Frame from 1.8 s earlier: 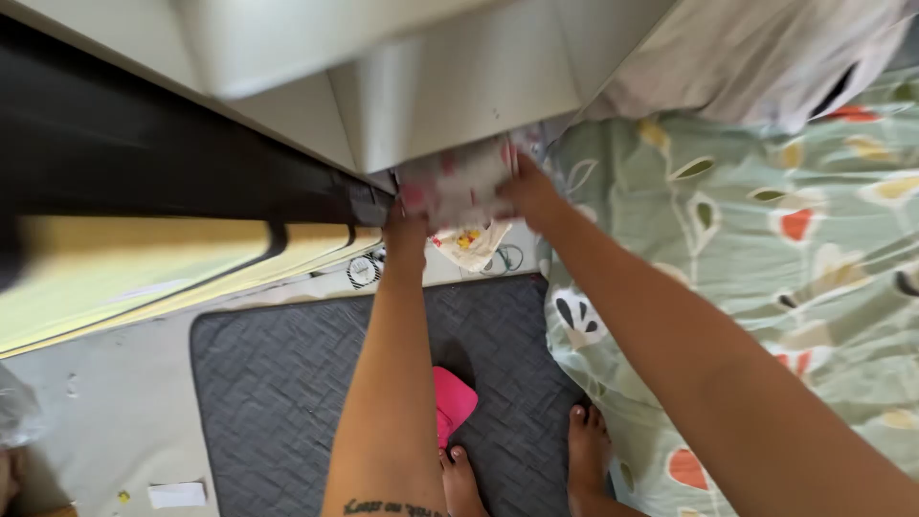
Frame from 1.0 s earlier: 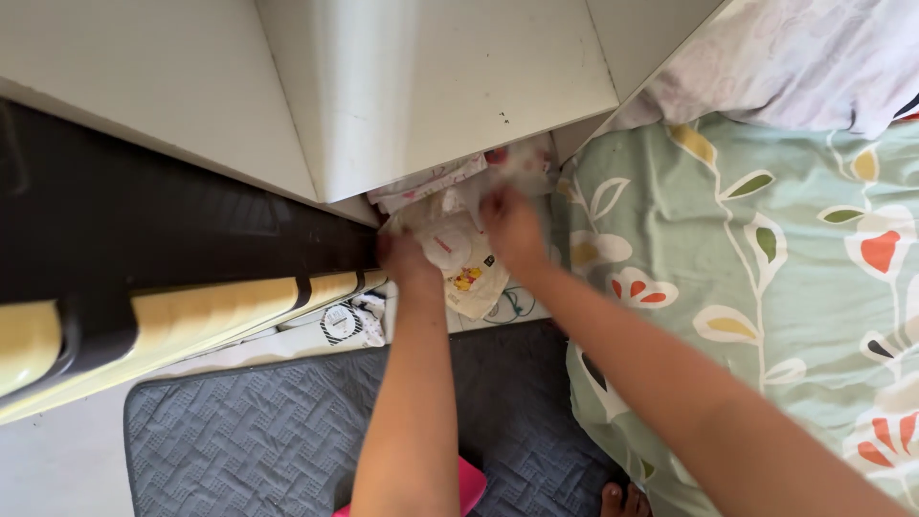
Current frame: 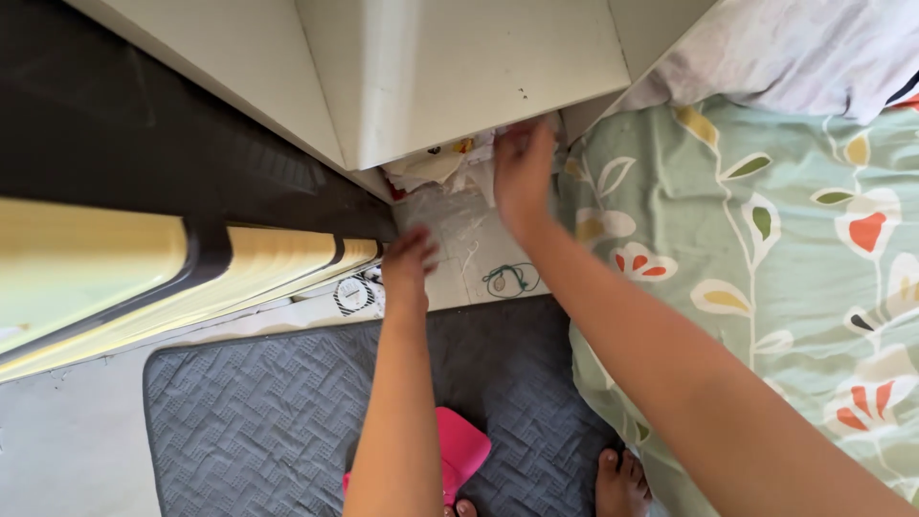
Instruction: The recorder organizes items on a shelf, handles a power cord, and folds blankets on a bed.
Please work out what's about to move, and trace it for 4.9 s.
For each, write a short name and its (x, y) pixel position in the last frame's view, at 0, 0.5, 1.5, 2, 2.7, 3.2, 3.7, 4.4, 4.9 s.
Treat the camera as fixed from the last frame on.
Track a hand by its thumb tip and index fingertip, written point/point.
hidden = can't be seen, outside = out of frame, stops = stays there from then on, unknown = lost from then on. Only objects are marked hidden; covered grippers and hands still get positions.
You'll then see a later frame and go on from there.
round black-and-white striped container: (352, 294) (351, 274) (445, 399) hidden hidden hidden hidden hidden hidden
thin green cord: (508, 279) (481, 280) (562, 275) hidden hidden hidden hidden hidden hidden
left hand: (421, 242)/(422, 228) (381, 268)/(327, 295) (469, 379)/(435, 358) unknown
right hand: (497, 139)/(503, 130) (493, 287)/(499, 277) (566, 282)/(574, 274) unknown

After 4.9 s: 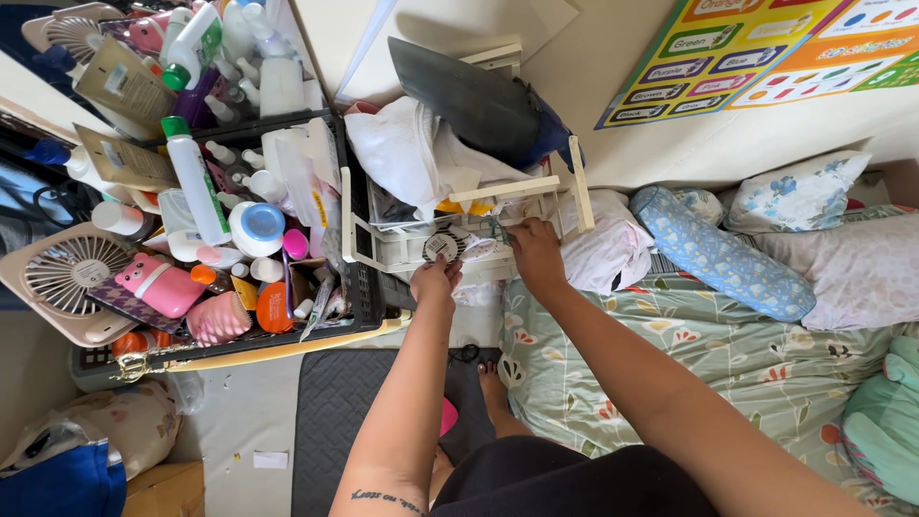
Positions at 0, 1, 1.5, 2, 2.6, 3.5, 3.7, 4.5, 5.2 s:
round black-and-white striped container: (441, 248) (417, 253) (417, 239) stops
white baby mittens with dark trim: hidden (448, 237) (460, 247) (392, 344) (372, 386) (378, 358) (383, 364) (415, 345) hidden
teal drawer with yellow front: hidden hidden hidden hidden (354, 349) (384, 367) (383, 374) (382, 377) (378, 347)
left hand: (440, 256)/(435, 261) (416, 266)/(417, 266) (422, 269)/(395, 263) (392, 344)/(393, 345) (366, 387)/(367, 392) (369, 361)/(374, 362) (386, 366)/(373, 372) (396, 364)/(382, 374) (416, 371)/(414, 364)
right hand: (514, 244)/(509, 231) (459, 249)/(465, 229) (447, 247)/(454, 239) (398, 346)/(400, 330) (389, 386)/(388, 379) (398, 376)/(398, 374) (412, 391)/(411, 387) (465, 365)/(462, 360) (448, 349)/(448, 348)

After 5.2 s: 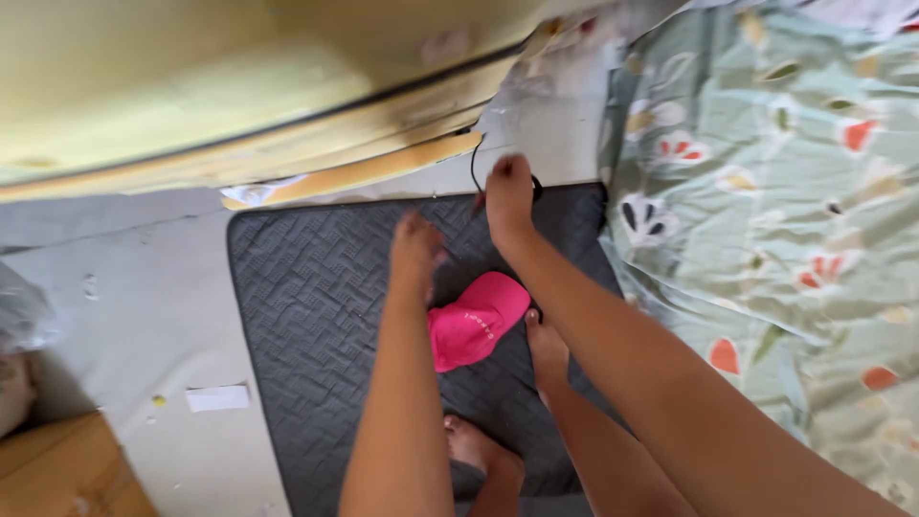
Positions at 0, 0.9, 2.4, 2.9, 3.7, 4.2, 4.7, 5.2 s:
black coiled cable: (526, 187) hidden hidden hidden hidden outside outside outside

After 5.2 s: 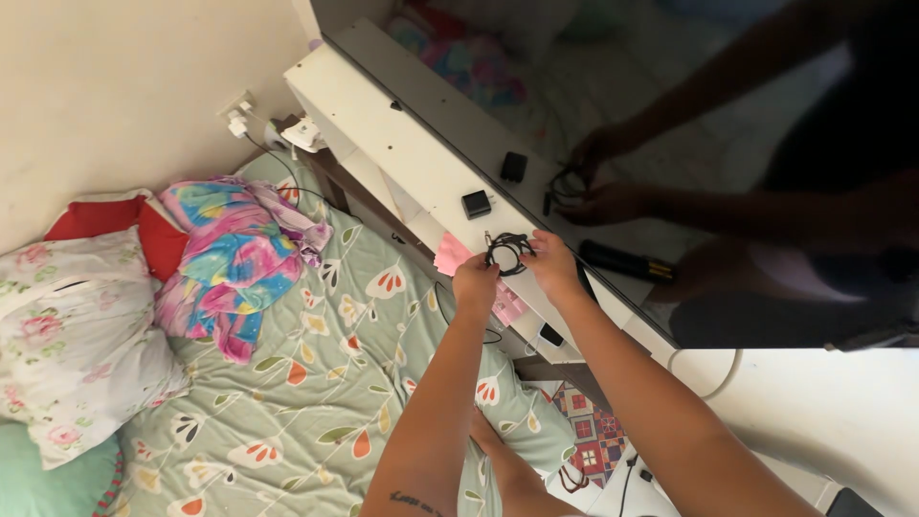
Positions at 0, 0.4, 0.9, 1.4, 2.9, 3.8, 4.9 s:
black coiled cable: (508, 253) (507, 233) (515, 236) (431, 253) (442, 220) stops
black power adapter: (475, 204) (475, 204) (479, 199) (390, 242) (417, 219) stops
folded pink cloth: (452, 254) (452, 254) (452, 254) (452, 254) (482, 245) (460, 249) (460, 249)
black USB cable: (491, 337) (491, 337) (491, 337) (491, 337) (491, 337) (456, 328) outside
left hand: (497, 265)/(492, 256) (492, 248)/(483, 245) (477, 225)/(465, 182) (408, 249)/(380, 239) (453, 249)/(456, 246) (419, 343)/(420, 337) (245, 509)/(228, 488)
right hand: (521, 256)/(533, 233) (516, 252)/(530, 225) (521, 241)/(533, 226) (449, 258)/(451, 238) (466, 254)/(481, 242) (457, 359)/(462, 350) outside

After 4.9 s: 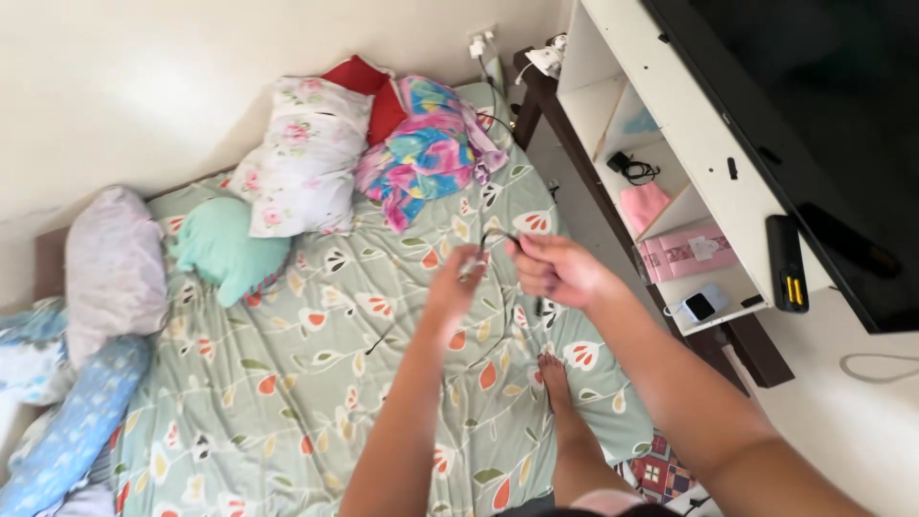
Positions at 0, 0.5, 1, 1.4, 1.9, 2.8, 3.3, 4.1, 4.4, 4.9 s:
black USB cable: (488, 238) (505, 270) (548, 258) (589, 187) (602, 254) (586, 255) (604, 205) (578, 195) stops
left hand: (484, 267)/(476, 249) (504, 285)/(503, 280) (586, 270)/(585, 261) (594, 243)/(602, 242) (602, 203)/(600, 202) (572, 177)/(576, 176) (624, 195)/(633, 196) (625, 243)/(622, 245) (585, 229)/(583, 222) (586, 217)/(588, 209)
right hand: (524, 239)/(510, 255) (527, 261)/(518, 265) (578, 207)/(572, 217) (673, 130)/(663, 152) (659, 196)/(681, 224) (639, 189)/(668, 207) (680, 149)/(685, 179) (637, 177)/(626, 188) (629, 190)/(628, 195) (621, 201)/(613, 202)

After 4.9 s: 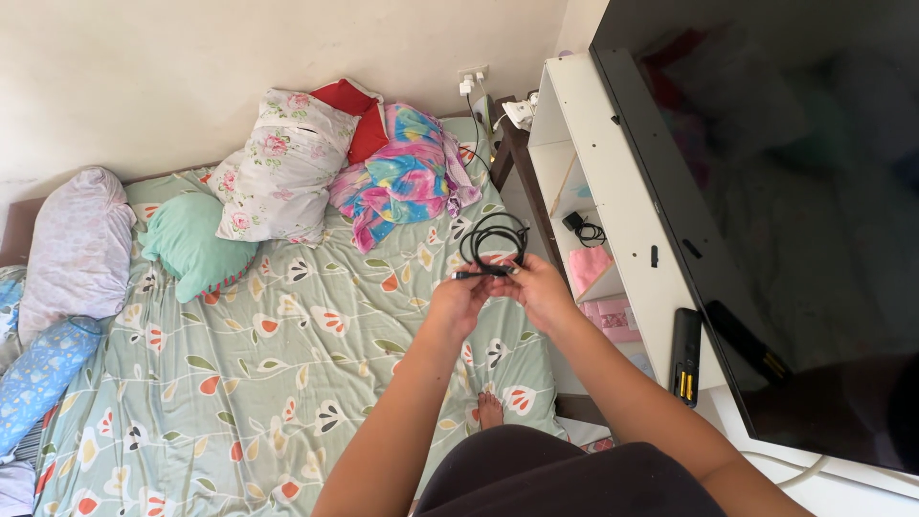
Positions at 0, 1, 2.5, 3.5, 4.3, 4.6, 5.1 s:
black USB cable: (494, 246) (516, 281) (542, 255) (598, 217) stops
left hand: (480, 271)/(483, 263) (515, 293)/(505, 304) (527, 246)/(531, 238) (572, 235)/(575, 222) (417, 317)/(426, 308) (322, 428)/(334, 406) outside
right hand: (506, 262)/(500, 262) (516, 243)/(508, 262) (548, 247)/(557, 244) (594, 233)/(590, 239) (426, 311)/(423, 308) (335, 412)/(332, 403) outside/(223, 513)

